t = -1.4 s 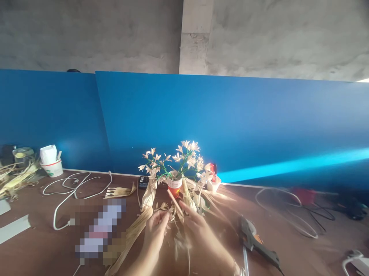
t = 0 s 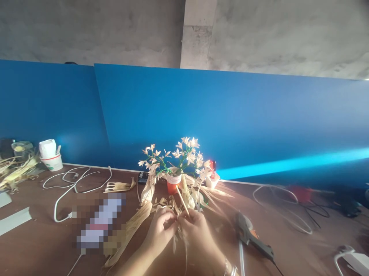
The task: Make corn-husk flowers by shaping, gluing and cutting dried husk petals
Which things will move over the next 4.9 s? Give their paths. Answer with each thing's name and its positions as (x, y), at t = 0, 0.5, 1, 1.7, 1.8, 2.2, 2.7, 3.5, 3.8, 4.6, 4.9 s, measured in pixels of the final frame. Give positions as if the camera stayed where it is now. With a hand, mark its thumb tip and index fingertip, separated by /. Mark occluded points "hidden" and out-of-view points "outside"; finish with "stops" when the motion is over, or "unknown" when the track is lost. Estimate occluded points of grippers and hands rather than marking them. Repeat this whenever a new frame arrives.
thin wooden stick: (184, 205) (187, 206) (187, 203) (187, 199) (178, 203) (181, 198) (181, 201) (182, 207) (190, 205) (167, 207) (186, 199)
small bunch of corn-husk petals: (176, 219) (176, 216) (172, 212) (168, 209) (168, 209) (169, 210) (172, 213) (177, 219) (179, 219) (169, 211) (169, 210)
left hand: (179, 219)/(179, 224) (179, 220)/(179, 224) (174, 212)/(175, 217) (173, 209)/(171, 218) (173, 210)/(172, 215) (171, 212)/(169, 220) (166, 225)/(169, 227) (182, 222)/(179, 224) (181, 219)/(178, 222) (174, 211)/(173, 218) (172, 211)/(171, 221)

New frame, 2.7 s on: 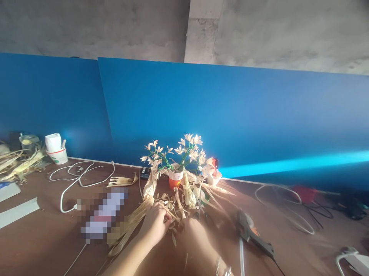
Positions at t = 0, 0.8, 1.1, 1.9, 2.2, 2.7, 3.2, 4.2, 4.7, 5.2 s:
thin wooden stick: (183, 197) (184, 203) (192, 201) (169, 203) (188, 195) (174, 204) (177, 203) (185, 202) (175, 202) (173, 206)
small bunch of corn-husk petals: (173, 208) (178, 214) (180, 214) (170, 207) (171, 205) (169, 205) (171, 207) (176, 212) (173, 208) (171, 208)
left hand: (168, 220)/(170, 222) (184, 217)/(180, 220) (183, 214)/(180, 217) (176, 207)/(174, 213) (174, 207)/(172, 216) (174, 206)/(173, 213) (169, 219)/(171, 224) (182, 213)/(179, 218) (179, 209)/(178, 213) (173, 210)/(173, 213)

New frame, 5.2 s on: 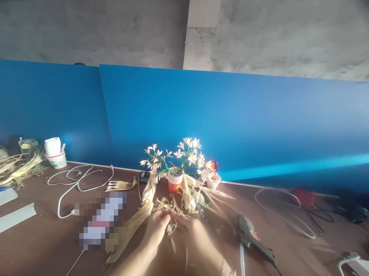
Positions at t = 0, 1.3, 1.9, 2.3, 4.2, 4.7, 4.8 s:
thin wooden stick: (172, 211) hidden (167, 207) (180, 202) (191, 207) (188, 207) (187, 207)
small bunch of corn-husk petals: (170, 212) (172, 212) (167, 210) (169, 209) (175, 221) stops
left hand: (173, 215)/(172, 217) (176, 213)/(176, 219) (172, 211)/(170, 220) (171, 212)/(169, 222) (181, 220)/(180, 225) (180, 224)/(177, 230) (179, 225)/(177, 230)

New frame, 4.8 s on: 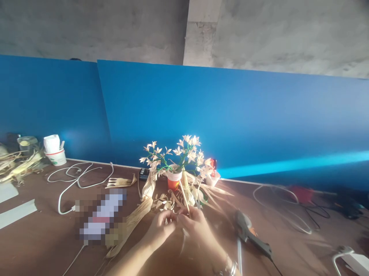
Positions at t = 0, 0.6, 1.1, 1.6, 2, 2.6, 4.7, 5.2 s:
thin wooden stick: (186, 203) (189, 202) (171, 205) (167, 204) (176, 202) (169, 204) (185, 203) (183, 202)
small bunch of corn-husk petals: (175, 217) (176, 214) (172, 209) (166, 208) (169, 205) (166, 208) (176, 215) (174, 215)
left hand: (178, 221)/(176, 226) (180, 215)/(177, 220) (175, 210)/(175, 213) (172, 207)/(168, 217) (172, 206)/(172, 213) (172, 209)/(170, 217) unknown
right hand: (178, 215)/(180, 216) (180, 209)/(185, 216) (180, 214)/(173, 209) (180, 229)/(168, 206) (181, 211)/(178, 200) (182, 230)/(168, 206) (180, 217)/(182, 219) (179, 215)/(180, 220)

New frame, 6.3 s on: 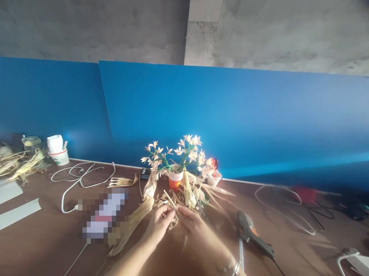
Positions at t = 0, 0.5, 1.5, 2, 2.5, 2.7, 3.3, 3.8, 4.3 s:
thin wooden stick: (172, 202) (170, 203) (170, 202) (171, 204) (185, 201) (186, 202) (181, 203) (180, 205) (186, 203)
small bunch of corn-husk petals: (174, 209) (172, 210) (173, 208) (169, 207) (178, 212) (177, 212) (175, 217) (173, 221) (165, 204)
left hand: (177, 210)/(177, 215) (177, 212)/(177, 216) (175, 210)/(176, 214) (173, 209)/(171, 217) (182, 214)/(180, 223) (178, 213)/(179, 218) (178, 216)/(179, 223) (176, 219)/(178, 225) (169, 206)/(170, 206)
right hand: (180, 214)/(175, 207) (177, 216)/(171, 212) (179, 219)/(172, 206) (183, 228)/(173, 204) (179, 211)/(183, 218) (181, 213)/(184, 219) (180, 209)/(178, 207) (180, 213)/(178, 212) (181, 213)/(189, 225)

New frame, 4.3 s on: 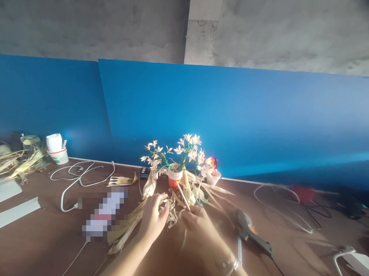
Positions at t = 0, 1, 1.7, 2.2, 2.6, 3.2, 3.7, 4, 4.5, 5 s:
thin wooden stick: (185, 201) (181, 204) (188, 241) stops
black-handled scissors: hidden hidden hidden hidden (194, 213) (174, 207) (173, 206) (173, 206) (173, 207) hidden
left hand: (168, 205)/(169, 205) (174, 205)/(170, 213) (169, 203)/(168, 208) (168, 200)/(166, 205) (166, 197)/(164, 200) (169, 200)/(167, 201) stops
right hand: (181, 211)/(188, 223) (189, 212)/(187, 215) unknown

